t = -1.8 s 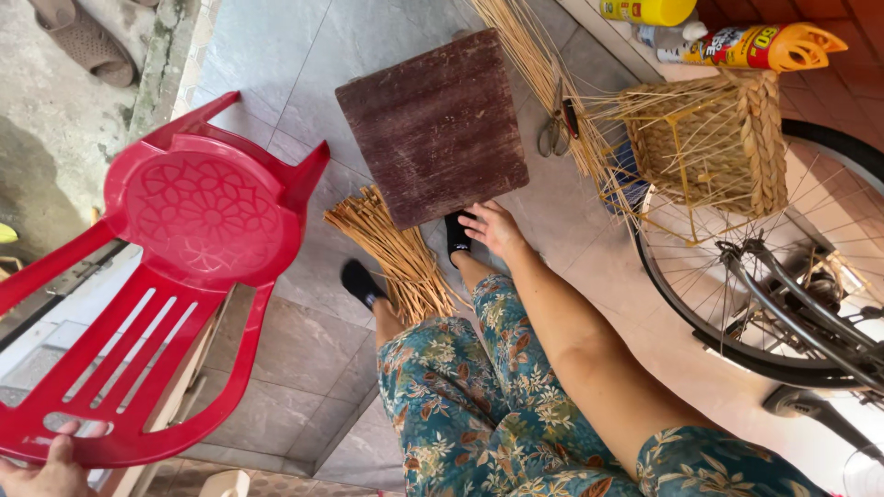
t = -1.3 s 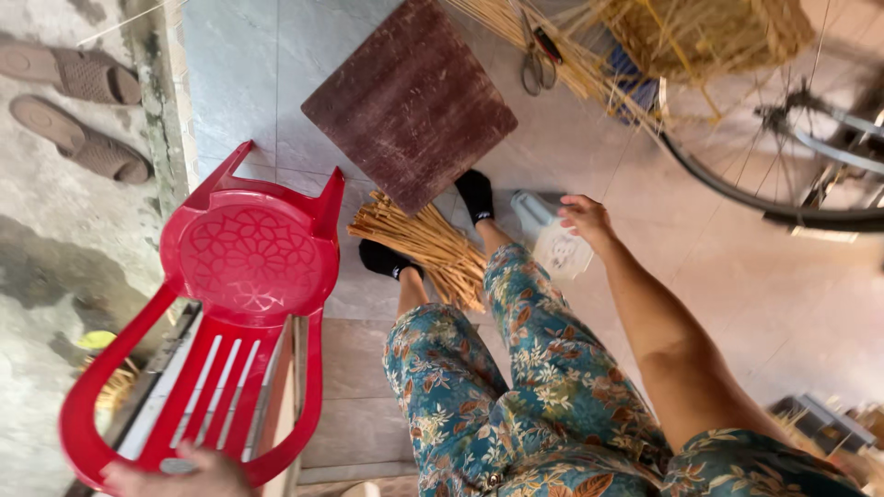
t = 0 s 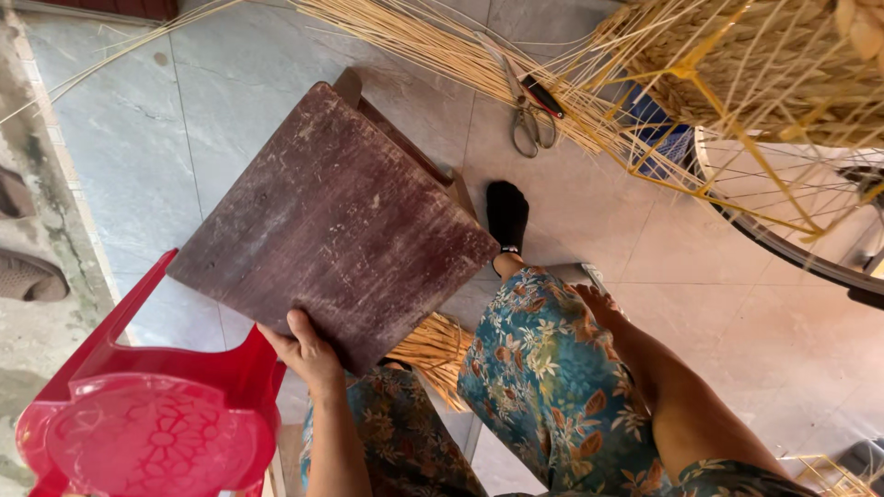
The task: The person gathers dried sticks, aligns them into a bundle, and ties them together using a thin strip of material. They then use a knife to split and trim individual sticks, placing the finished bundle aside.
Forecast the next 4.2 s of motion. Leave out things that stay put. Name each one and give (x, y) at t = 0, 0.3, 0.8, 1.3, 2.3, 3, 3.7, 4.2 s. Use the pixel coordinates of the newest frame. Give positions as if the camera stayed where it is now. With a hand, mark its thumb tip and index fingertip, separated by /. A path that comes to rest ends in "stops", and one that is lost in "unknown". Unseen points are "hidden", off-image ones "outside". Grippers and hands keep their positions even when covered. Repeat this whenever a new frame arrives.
dark wooden stool: (334, 228) (337, 222) (347, 207) (337, 184) (339, 204) (351, 214) (351, 223) (352, 247)
bunch of thin pale sticks: (477, 69) (477, 69) (477, 69) (477, 69) (477, 69) (487, 49) (481, 76) (503, 96)
knife with red and black handle: (529, 83) (529, 83) (529, 83) (529, 83) (533, 66) (497, 16) (517, 56) (536, 94)
metal scissors: (528, 120) (528, 120) (528, 120) (528, 103) (520, 141) stops
small pale blue plastic stool: (591, 279) (460, 411) (484, 357) hidden hidden hidden hidden (497, 330)
left hand: (293, 311)/(260, 297) (294, 307)/(262, 290) (289, 330)/(212, 294) (330, 329)/(272, 303) (348, 341)/(306, 312) (358, 347)/(320, 316) (361, 350)/(322, 321) (366, 373)/(305, 353)
right hand: (573, 293)/(542, 254) (564, 277)/(546, 249) (567, 217)/(569, 205) (522, 135)/(546, 104) (546, 77)/(560, 58) (496, 85)/(534, 3) (486, 88)/(494, 72) (555, 154)/(567, 156)

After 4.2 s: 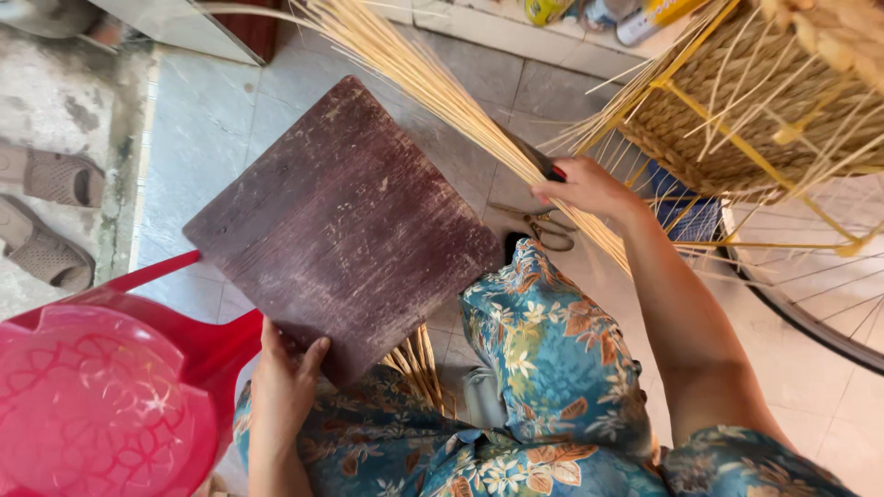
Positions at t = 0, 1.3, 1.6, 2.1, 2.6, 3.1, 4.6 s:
dark wooden stool: (343, 228) (277, 327) stops
bundle of thick dried stalks: (417, 366) (417, 366) (417, 366) (417, 366) hidden hidden outside
bunch of thin pale sticks: (497, 141) (314, 487) (270, 371) (341, 312) (333, 307) (310, 298) (313, 323)
knife with red and black handle: (536, 157) (276, 486) (257, 367) (305, 306) (337, 297) (331, 278) (267, 299)
left hand: (321, 350)/(274, 318) outside outside outside outside outside outside
right hand: (535, 191)/(550, 199) outside (299, 403)/(286, 381) (353, 354)/(313, 312) (395, 324)/(334, 288) (402, 306)/(338, 278) (294, 331)/(272, 320)

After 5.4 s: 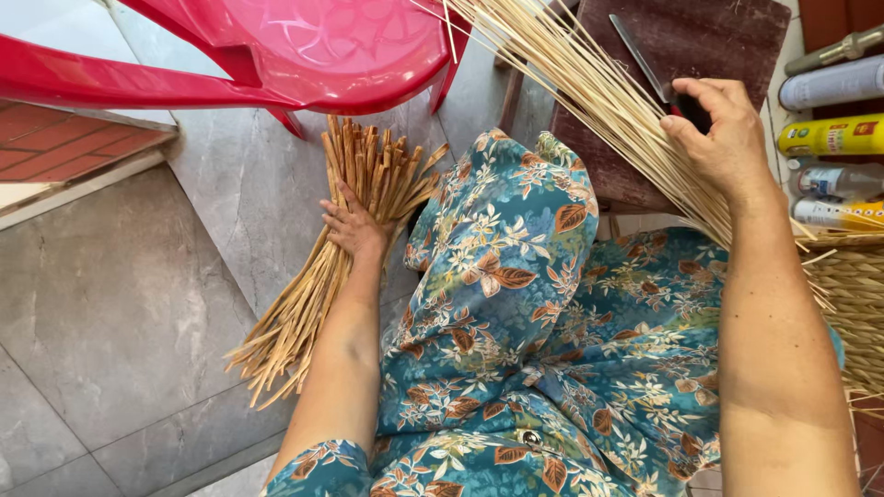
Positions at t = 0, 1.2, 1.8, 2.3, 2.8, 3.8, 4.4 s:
bundle of thick dried stalks: (338, 248) (333, 268) (500, 482) (590, 347) (603, 371) (567, 381) (574, 368)
left hand: (396, 224)/(331, 182) (341, 230)/(330, 203) (425, 358)/(432, 254) (552, 318)/(650, 236) (543, 356)/(661, 323) (550, 364)/(654, 377) (578, 394)/(675, 292)
right hand: (663, 126)/(677, 91) (662, 106)/(676, 68) (820, 264)/(830, 176) (701, 381)/(721, 332) (822, 326)/(767, 228) (726, 274)/(667, 216) (854, 365)/(754, 262)

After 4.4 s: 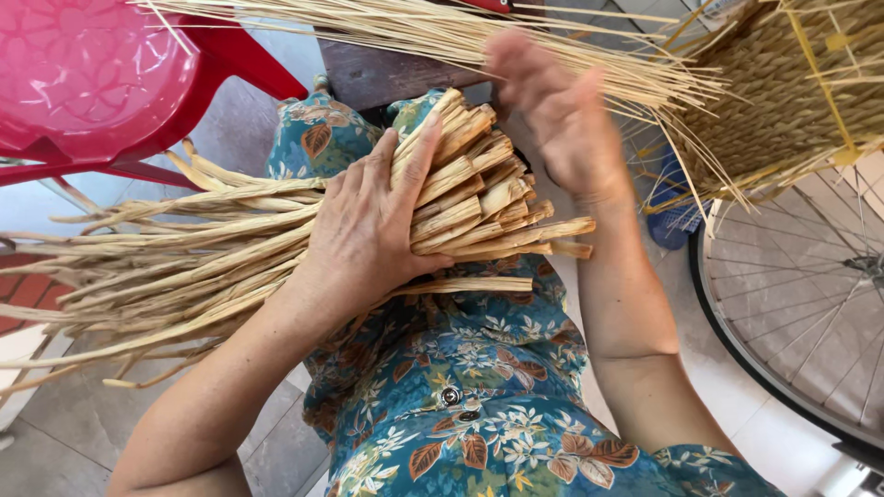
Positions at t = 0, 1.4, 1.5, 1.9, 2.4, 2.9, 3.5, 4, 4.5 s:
bundle of thick dried stalks: (311, 235) (322, 230) (318, 235) (319, 239) (320, 237) (314, 238) (307, 251) (343, 214) (357, 237)
single dried tying strip: (559, 231) (782, 154) (795, 150) (531, 270) (521, 254) (508, 134) (616, 205) (547, 236) (485, 241)
left hand: (450, 269)/(427, 120) (464, 245)/(427, 111) (467, 245)/(432, 111) (470, 250)/(440, 114) (483, 268)/(443, 124) (471, 272)/(433, 133) (441, 246)/(429, 133) (414, 198)/(383, 61) (449, 207)/(402, 77)

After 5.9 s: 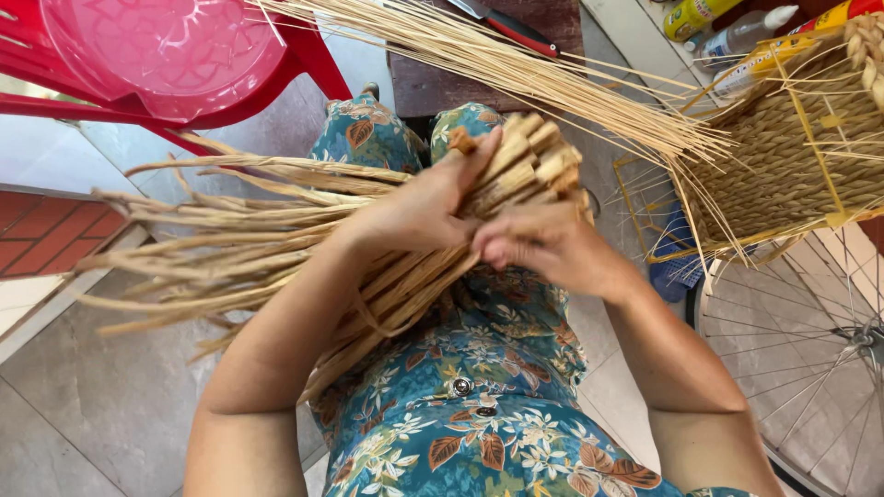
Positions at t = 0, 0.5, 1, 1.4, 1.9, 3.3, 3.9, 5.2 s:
bundle of thick dried stalks: (373, 242) (355, 248) (342, 251) (329, 242) (329, 245) (345, 235) (349, 235) (355, 229)
single dried tying strip: (470, 235) (473, 210) (473, 210) (477, 204) (486, 205) (482, 201) (487, 212) (492, 200)
left hand: (483, 226)/(492, 121) (470, 173)/(481, 122) (450, 152)/(437, 103) (446, 210)/(437, 198) (444, 214)/(435, 204) (485, 188)/(484, 164) (493, 200)/(479, 187) (494, 196)/(493, 179)
right hand: (488, 248)/(477, 240) (454, 222)/(459, 208) (452, 193)/(446, 176) (464, 190)/(455, 182) (475, 185)/(471, 175) (477, 182)/(472, 177) (470, 170)/(471, 157) (499, 169)/(497, 147)

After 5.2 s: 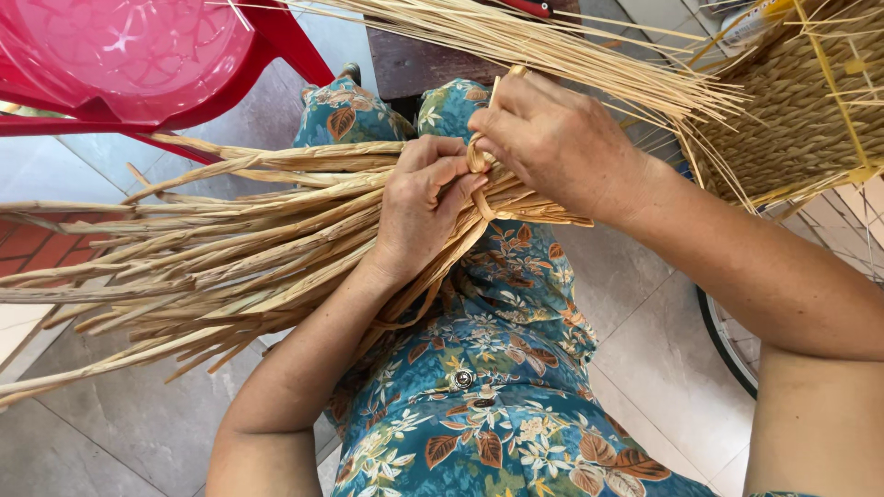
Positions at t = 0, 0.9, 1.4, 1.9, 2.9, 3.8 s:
bundle of thick dried stalks: (338, 228) (338, 230) (340, 229) (341, 230) (342, 229) (381, 217)
single dried tying strip: (481, 186) (482, 195) (478, 187) (474, 169) (482, 177) hidden
left hand: (483, 181)/(481, 163) (476, 178)/(463, 151) (457, 181)/(456, 171) (441, 169)/(462, 161) (478, 195)/(473, 173) (528, 226)/(532, 117)
right hand: (485, 153)/(481, 129) (476, 155)/(497, 144) (493, 177)/(500, 166) (468, 170)/(491, 157) (483, 185)/(491, 117) (585, 182)/(593, 178)

